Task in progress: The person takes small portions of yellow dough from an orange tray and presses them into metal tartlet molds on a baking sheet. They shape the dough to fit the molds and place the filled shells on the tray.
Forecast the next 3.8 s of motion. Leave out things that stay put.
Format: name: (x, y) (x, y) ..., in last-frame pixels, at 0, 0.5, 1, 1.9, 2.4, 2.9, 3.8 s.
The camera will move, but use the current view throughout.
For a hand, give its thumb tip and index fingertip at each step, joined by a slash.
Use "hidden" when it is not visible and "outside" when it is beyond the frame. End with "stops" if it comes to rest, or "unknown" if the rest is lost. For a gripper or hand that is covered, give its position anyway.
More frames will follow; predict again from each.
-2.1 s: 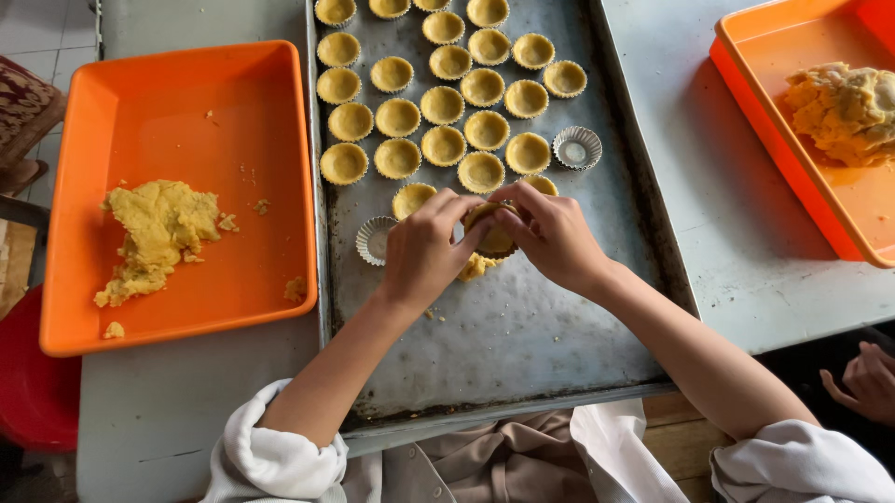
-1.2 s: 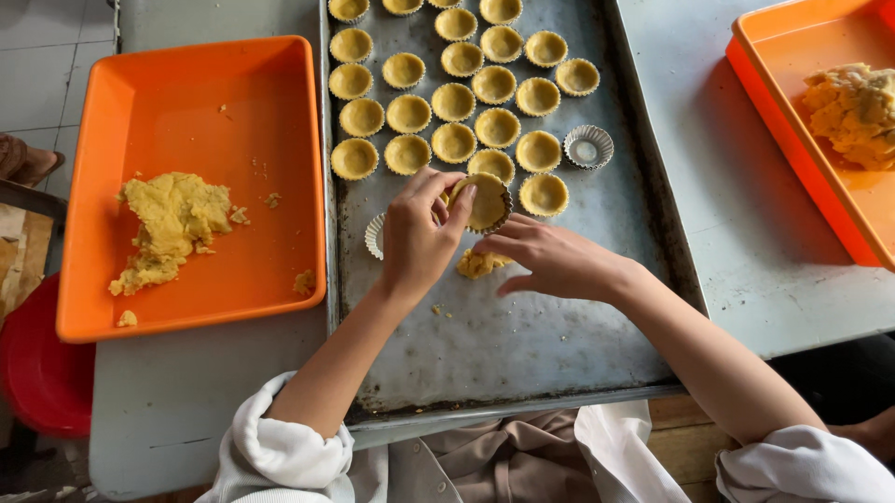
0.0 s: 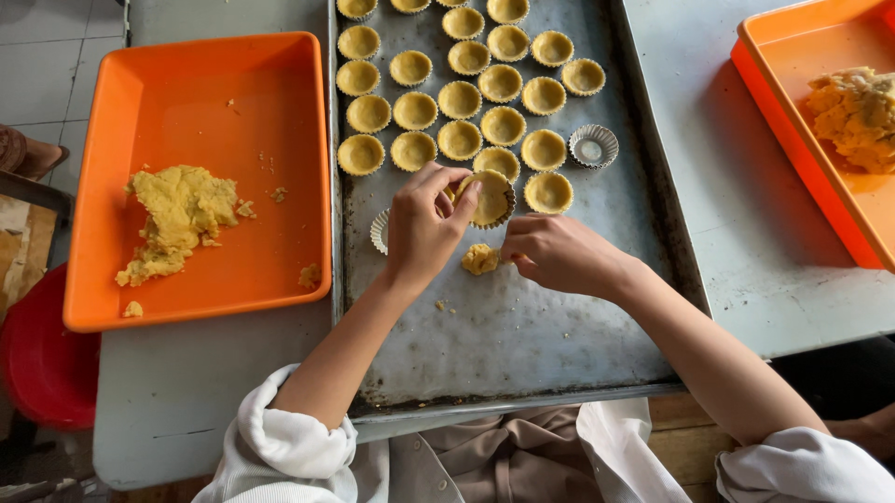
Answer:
fluted metal tartlet mold lined with dough: (485, 200) (485, 200) (483, 198) (483, 199) (490, 209) (496, 216) (498, 212)
small pinch of yellow dough: (511, 254) (509, 257) (511, 250) (523, 203) (521, 209) hidden hidden
left hand: (479, 184)/(471, 178) (478, 184)/(470, 178) (476, 185)/(470, 178) (474, 187)/(471, 185) (480, 196)/(476, 193) (489, 203)/(484, 199) (487, 207)/(483, 197)
right hand: (518, 258)/(519, 261) (517, 251)/(518, 261) (532, 238)/(515, 252) (517, 218)/(517, 194) (512, 218)/(517, 197) (520, 208)/(534, 197) (512, 204)/(518, 197)

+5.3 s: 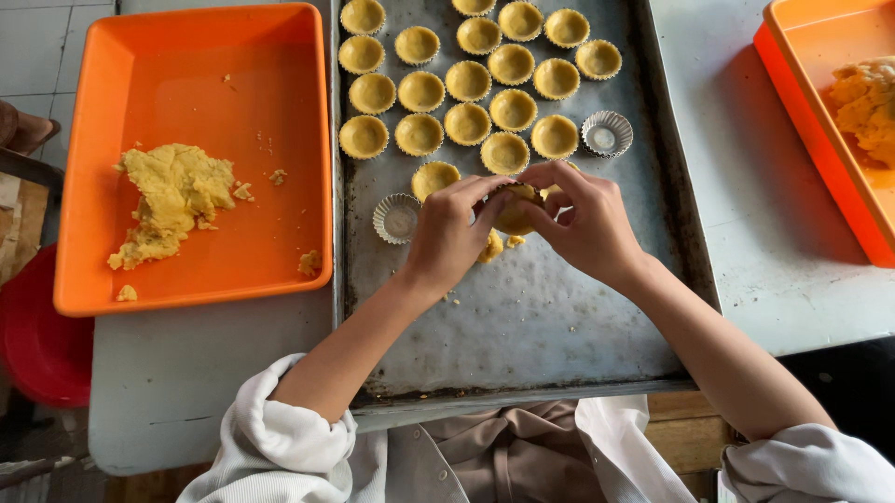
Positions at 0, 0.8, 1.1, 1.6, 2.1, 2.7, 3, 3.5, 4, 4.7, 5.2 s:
left hand: (510, 193)/(516, 180) (515, 211)/(508, 200) (511, 209)/(502, 202) (497, 210)/(488, 210) (501, 208)/(488, 216) (506, 208)/(487, 217) (503, 212)/(487, 223) (510, 182)/(498, 195) (511, 202)/(500, 210) (510, 191)/(507, 183) (502, 186)/(501, 173)
right hand: (523, 202)/(522, 174) (527, 198)/(519, 180) (525, 212)/(523, 196) (520, 207)/(520, 196) (518, 202)/(518, 198) (518, 203)/(510, 196) (516, 214)/(511, 202) (525, 184)/(517, 163) (527, 199)/(513, 175) (515, 225)/(523, 172) (519, 218)/(519, 170)

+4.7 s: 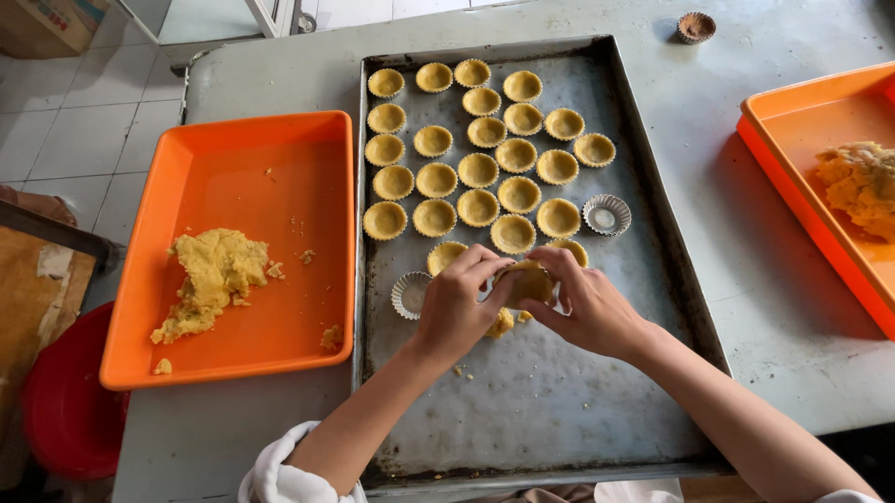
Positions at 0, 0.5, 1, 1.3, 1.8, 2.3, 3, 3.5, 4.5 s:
left hand: (518, 273)/(515, 265) (510, 267)/(509, 255) (509, 269)/(504, 258) (511, 273)/(510, 262) (515, 274)/(516, 263) (521, 277)/(520, 263) (518, 288)/(507, 289) (524, 286)/(511, 276) (517, 286)/(509, 285)
right hand: (525, 302)/(529, 254) (528, 296)/(526, 252) (530, 292)/(523, 252) (538, 283)/(527, 255) stops

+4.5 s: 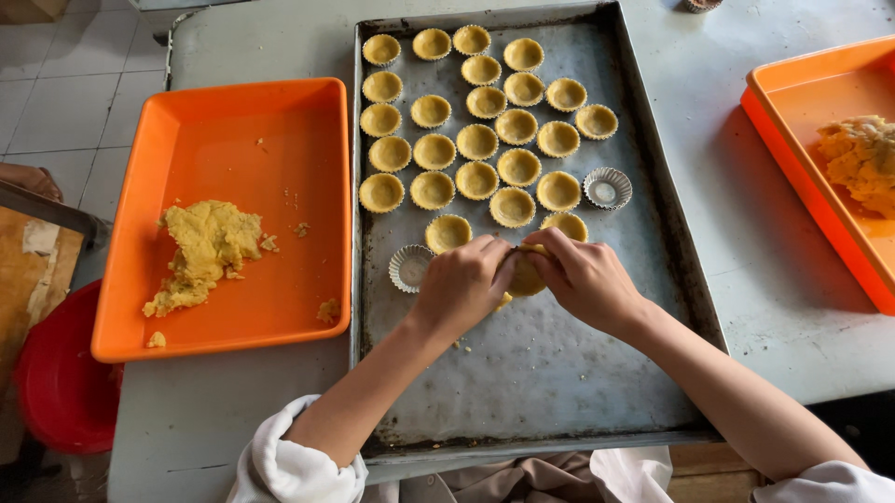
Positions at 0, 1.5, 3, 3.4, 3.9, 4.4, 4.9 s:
left hand: (517, 260)/(508, 258) (518, 258)/(512, 250) (516, 255)/(516, 241) stops

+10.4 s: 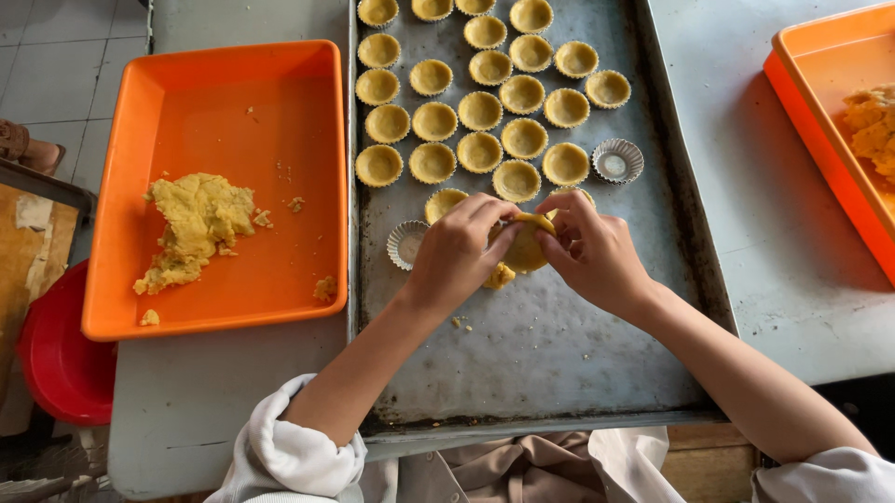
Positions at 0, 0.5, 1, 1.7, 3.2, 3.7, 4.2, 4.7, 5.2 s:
fluted metal tartlet mold lined with dough: (526, 242) (523, 234) (513, 235) (527, 253) (491, 212) (469, 202) stops
left hand: (518, 226)/(517, 215) (522, 221)/(512, 214) (521, 223)/(507, 212) (534, 236)/(531, 232) (490, 196)/(489, 197) (464, 185)/(465, 187) stops
right hand: (547, 234)/(543, 209) (547, 226)/(540, 206) (547, 217)/(531, 206) (538, 229)/(536, 228) (494, 285)/(494, 275) (462, 329)/(455, 313) (449, 308)/(474, 325) (514, 266)/(522, 258) (522, 256)/(526, 251)

